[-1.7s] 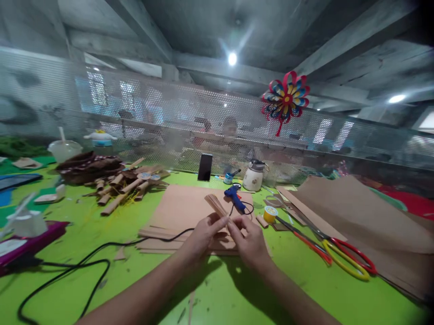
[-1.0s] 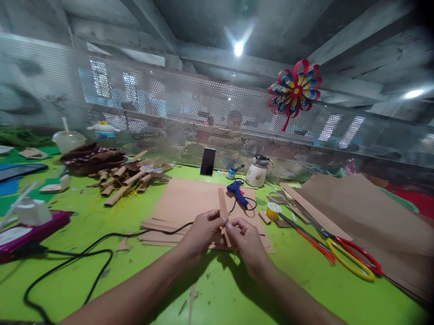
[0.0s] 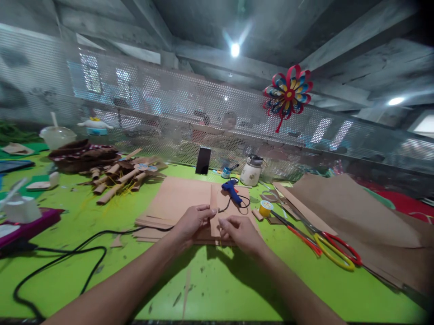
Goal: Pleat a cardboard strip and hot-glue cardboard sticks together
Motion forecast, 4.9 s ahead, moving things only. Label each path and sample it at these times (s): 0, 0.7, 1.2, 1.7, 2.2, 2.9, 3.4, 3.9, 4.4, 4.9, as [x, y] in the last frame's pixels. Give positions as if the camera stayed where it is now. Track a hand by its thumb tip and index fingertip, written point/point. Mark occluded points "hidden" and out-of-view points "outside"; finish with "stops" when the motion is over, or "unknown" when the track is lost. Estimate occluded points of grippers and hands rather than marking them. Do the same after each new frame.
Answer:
folded brown cardboard strip: [214, 210] [215, 213] [211, 212] [211, 213] [210, 215] [211, 217] stops
blue hot glue gun: [231, 189] [231, 189] [230, 189] [233, 188] [255, 193] [242, 212] stops
left hand: [208, 216]/[208, 213] [209, 215]/[205, 217] [203, 212]/[198, 215] [203, 214]/[197, 216] [202, 216]/[196, 217] [206, 217]/[201, 218] stops
right hand: [207, 220]/[208, 233] [201, 228]/[205, 243] [223, 192]/[223, 199] [224, 198]/[225, 192] [246, 209]/[237, 203] [238, 224]/[240, 236] [237, 222]/[240, 235] [237, 222]/[243, 233] [239, 221]/[244, 235] [237, 219]/[239, 233]

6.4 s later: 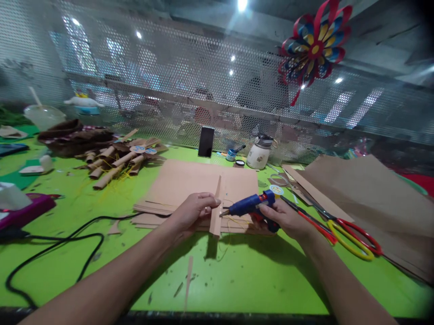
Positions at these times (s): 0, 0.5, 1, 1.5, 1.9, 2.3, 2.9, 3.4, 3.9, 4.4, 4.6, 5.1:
folded brown cardboard strip: [217, 207] [217, 208] [217, 208] [217, 209] [217, 209] [218, 209] [218, 209] [218, 209] [219, 211] [221, 215] stops
blue hot glue gun: [253, 204] [253, 200] [255, 203] [259, 206] [258, 214] [258, 207] [258, 206] [258, 206] [257, 202] [254, 207] [253, 211] [253, 211]
left hand: [210, 205]/[203, 208] [209, 208]/[204, 209] [208, 207]/[203, 209] [209, 208]/[206, 209] [209, 208]/[206, 209] [210, 208]/[209, 208] [210, 209]/[208, 209] [212, 208]/[205, 210] [214, 209]/[206, 213] [217, 214]/[209, 217] stops
right hand: [247, 211]/[245, 223] [246, 207]/[243, 220] [249, 211]/[249, 222] [251, 216]/[252, 228] [252, 225]/[250, 227] [250, 217]/[256, 229] [250, 216]/[255, 229] [251, 216]/[254, 229] [252, 210]/[246, 221] [249, 213]/[241, 221] [249, 218]/[243, 227] [248, 216]/[243, 225]

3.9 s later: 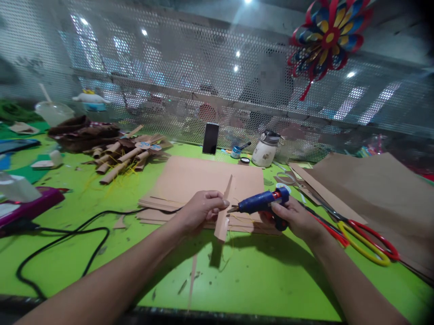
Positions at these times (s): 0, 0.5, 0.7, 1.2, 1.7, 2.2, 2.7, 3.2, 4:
blue hot glue gun: [264, 200] [261, 205] [260, 209] [260, 209] [263, 208] [264, 213] [264, 211] [263, 212] [261, 217]
right hand: [259, 209]/[252, 220] [255, 211]/[247, 219] [255, 216]/[250, 225] [254, 215]/[249, 224] [259, 217]/[255, 227] [261, 221]/[257, 231] [261, 220]/[258, 231] [261, 222]/[256, 231] [258, 227]/[256, 237]

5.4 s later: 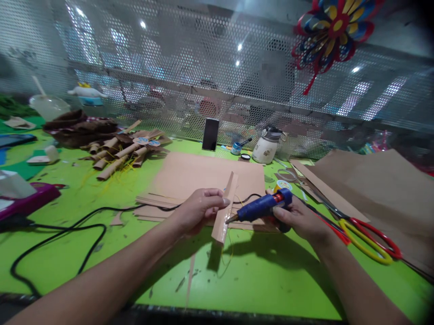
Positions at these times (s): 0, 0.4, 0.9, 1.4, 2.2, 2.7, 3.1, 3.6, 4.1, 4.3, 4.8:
folded brown cardboard strip: [225, 208] [225, 207] [225, 206] [224, 207] [226, 207] [223, 198] [217, 190] [200, 171] [200, 162] [209, 172] [224, 191]
blue hot glue gun: [265, 206] [265, 211] [263, 212] [263, 212] [277, 188] [267, 184] [249, 184] [250, 190] [259, 203] [249, 206] [249, 206]
left hand: [220, 206]/[213, 207] [219, 206]/[211, 207] [219, 205]/[215, 205] [219, 205]/[213, 206] [221, 205]/[213, 206] [215, 198]/[207, 202] [208, 191]/[203, 194] [184, 166]/[182, 166] [185, 165]/[182, 164] [194, 172]/[195, 173] [210, 190]/[208, 193]
right hand: [261, 216]/[258, 227] [262, 221]/[259, 230] [261, 223]/[255, 228] [259, 223]/[253, 227] [267, 196]/[257, 204] [245, 190]/[246, 187] [232, 195]/[236, 188] [234, 200]/[239, 208] [255, 199]/[259, 202] [251, 171]/[252, 166] [216, 129]/[208, 128]

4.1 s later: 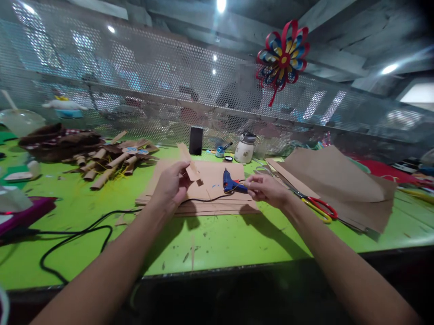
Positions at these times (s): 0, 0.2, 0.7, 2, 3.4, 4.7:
folded brown cardboard strip: [190, 163] [197, 170] [209, 183] [203, 176] stops
blue hot glue gun: [232, 185] [223, 179] stops
left hand: [178, 166]/[176, 166] [186, 171]/[186, 172] [199, 183]/[198, 186] [191, 178]/[190, 180] [194, 182]/[192, 184] [195, 179]/[194, 184]
right hand: [232, 186]/[235, 189] [226, 165]/[227, 162] [200, 138]/[193, 137] [205, 198]/[207, 201] [212, 207]/[206, 200] [193, 197]/[195, 186]

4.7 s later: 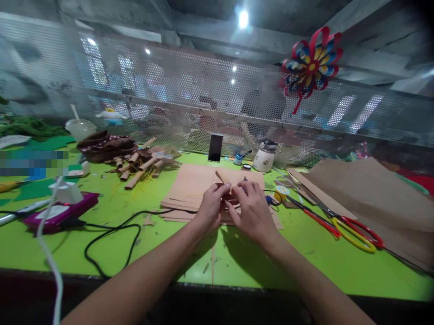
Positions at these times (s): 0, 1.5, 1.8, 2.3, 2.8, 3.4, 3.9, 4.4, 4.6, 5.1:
folded brown cardboard strip: [227, 185] [228, 187] [228, 186] [227, 190] [227, 192] [235, 189] [230, 185] [229, 186] [230, 188] [234, 186]
left hand: [219, 187]/[217, 192] [219, 188]/[216, 191] [218, 191]/[216, 192] [219, 191]/[216, 191] [222, 189]/[218, 193] [234, 200]/[234, 198] [226, 191]/[224, 192] [226, 192]/[223, 192] [226, 193]/[225, 194] [230, 195]/[230, 194]
right hand: [216, 205]/[218, 194] [230, 206]/[228, 211] [230, 205]/[228, 209] [231, 202]/[232, 197] [225, 205]/[226, 201] [231, 202]/[232, 197] [238, 209]/[238, 212] [232, 216]/[232, 222] [233, 217]/[234, 227] [244, 208]/[243, 206]

